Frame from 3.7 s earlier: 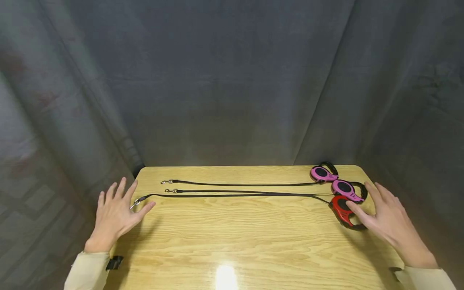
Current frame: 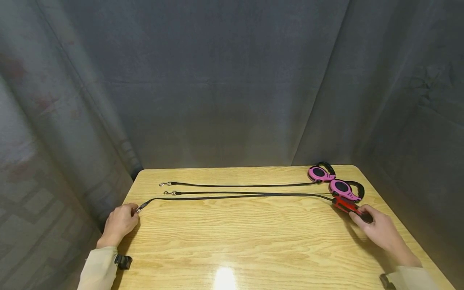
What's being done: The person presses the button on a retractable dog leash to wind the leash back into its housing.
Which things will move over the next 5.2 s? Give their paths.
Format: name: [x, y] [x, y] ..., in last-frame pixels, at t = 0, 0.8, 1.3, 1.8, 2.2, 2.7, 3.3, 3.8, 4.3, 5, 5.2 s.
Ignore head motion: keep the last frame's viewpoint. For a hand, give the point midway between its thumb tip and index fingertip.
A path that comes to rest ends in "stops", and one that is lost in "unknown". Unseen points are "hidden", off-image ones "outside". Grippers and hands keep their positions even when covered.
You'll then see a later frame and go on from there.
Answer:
red retractable dog leash: [345, 205] [345, 208] [351, 208] [358, 207] [363, 203] [369, 202] [374, 201] [368, 201] [360, 204] [348, 206] [346, 206]
left hand: [135, 213] [133, 214] [126, 205] [124, 202] [123, 201] [123, 198] [121, 198] [127, 196] [134, 196] [139, 197] [141, 197]
right hand: [359, 218] [363, 216] [371, 211] [379, 209] [386, 209] [390, 208] [397, 208] [391, 207] [382, 205] [368, 203] [366, 202]

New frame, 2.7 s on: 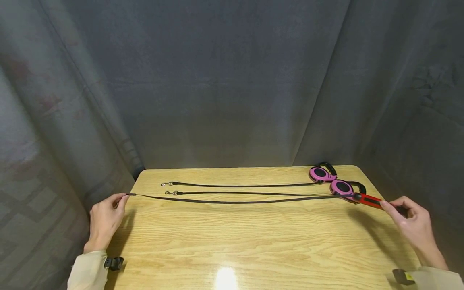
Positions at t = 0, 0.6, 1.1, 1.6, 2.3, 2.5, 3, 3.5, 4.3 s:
red retractable dog leash: [370, 201] [375, 201] [369, 201] [360, 204] [349, 206] [347, 205] [343, 204] [339, 204] [333, 205]
left hand: [125, 198] [122, 198] [128, 196] [135, 196] [141, 197] [142, 197] [145, 198] [149, 199] [154, 201]
right hand: [392, 208] [398, 208] [393, 207] [383, 205] [370, 203] [368, 202] [364, 201] [358, 201] [350, 202]

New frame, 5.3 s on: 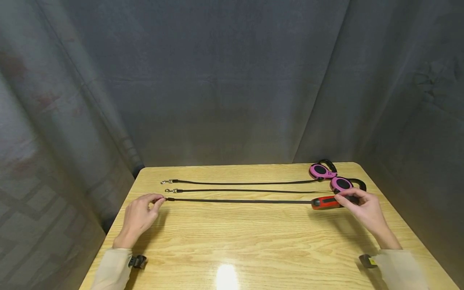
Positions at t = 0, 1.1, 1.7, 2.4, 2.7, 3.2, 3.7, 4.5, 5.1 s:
red retractable dog leash: [327, 202] [315, 203] [312, 205] [303, 204] [300, 206] [296, 207] [290, 208] [277, 210] [267, 212]
left hand: [164, 200] [173, 204] [177, 205] [182, 206] [183, 206] [185, 207] [190, 209] [197, 211] [205, 213]
right hand: [342, 199] [330, 201] [325, 202] [316, 200] [313, 201] [308, 204] [301, 205] [288, 206] [279, 210]

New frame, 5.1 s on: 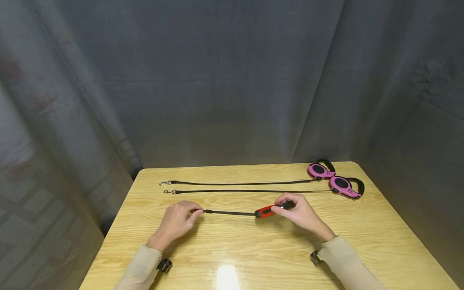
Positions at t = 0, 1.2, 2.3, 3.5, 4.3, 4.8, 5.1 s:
red retractable dog leash: [266, 212] [245, 214] [239, 212] [229, 215] [224, 224] stops
left hand: [203, 214] [221, 219] [226, 213] [229, 220] [223, 231] [221, 228] [213, 218]
right hand: [277, 209] [254, 213] [248, 212] [246, 214] [240, 226] [243, 221] [252, 215]

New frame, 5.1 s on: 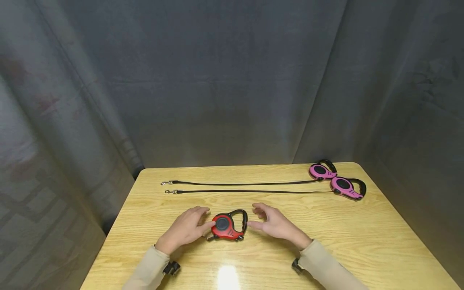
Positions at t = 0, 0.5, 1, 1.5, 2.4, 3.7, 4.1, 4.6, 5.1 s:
left hand: [214, 218] [200, 210] [189, 207] [180, 200] [178, 192] [178, 199] stops
right hand: [253, 216] [272, 208] [290, 203] [308, 203] [332, 195] [356, 199] [355, 200] [354, 196] [355, 193]

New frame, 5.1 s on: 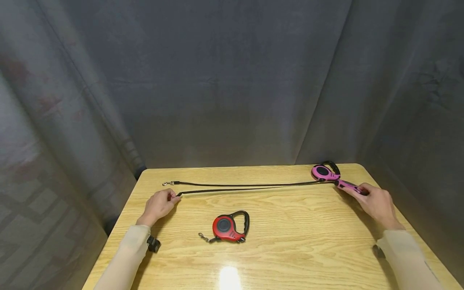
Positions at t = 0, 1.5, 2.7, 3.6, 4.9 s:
pink retractable dog leash: [349, 187] [348, 189] [348, 190] [334, 196] [323, 195]
right hand: [358, 195] [360, 198] [365, 197] [349, 198] [336, 192]

